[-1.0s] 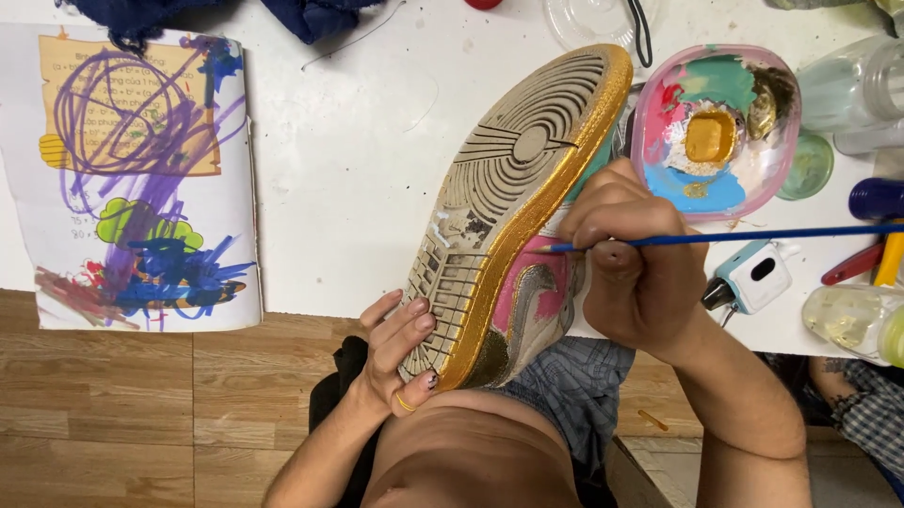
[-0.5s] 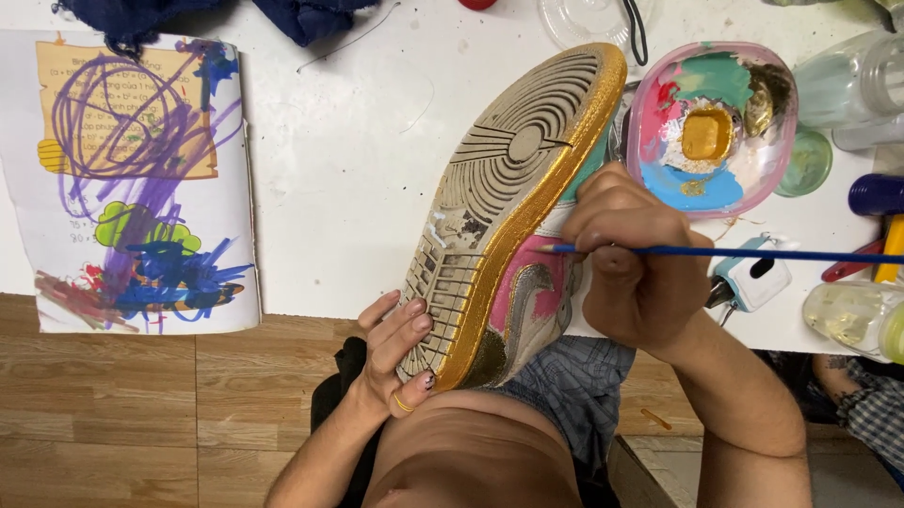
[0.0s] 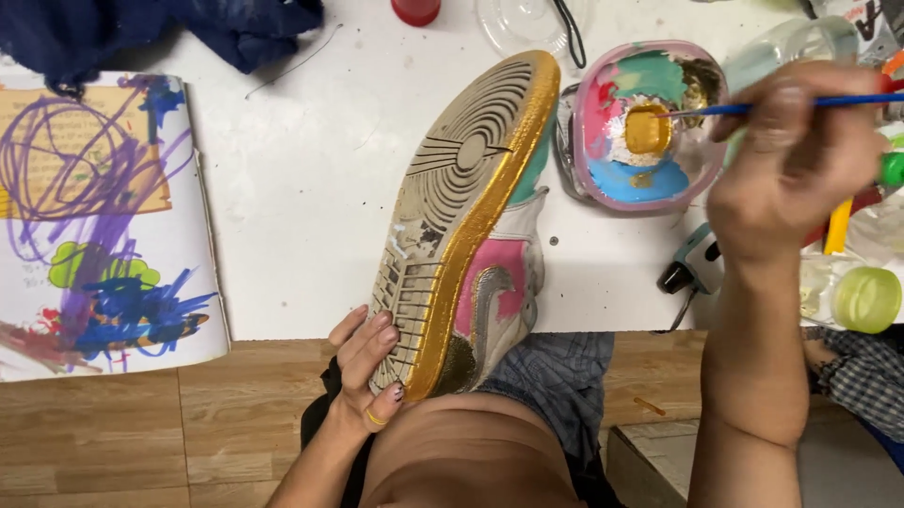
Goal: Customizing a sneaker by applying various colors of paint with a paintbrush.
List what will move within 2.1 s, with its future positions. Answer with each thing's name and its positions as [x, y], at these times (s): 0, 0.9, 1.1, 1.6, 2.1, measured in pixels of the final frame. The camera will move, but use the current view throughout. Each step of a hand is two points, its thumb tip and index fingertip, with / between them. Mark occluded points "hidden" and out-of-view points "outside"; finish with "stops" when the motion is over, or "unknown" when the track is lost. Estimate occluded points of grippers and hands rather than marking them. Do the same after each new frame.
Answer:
blue paintbrush: [791, 104] [748, 94] [709, 138] [602, 184] [576, 190]
right hand: [779, 87]/[747, 99] [747, 69]/[735, 88] [781, 85]/[728, 128] [494, 245]/[499, 259] [475, 250]/[488, 266]

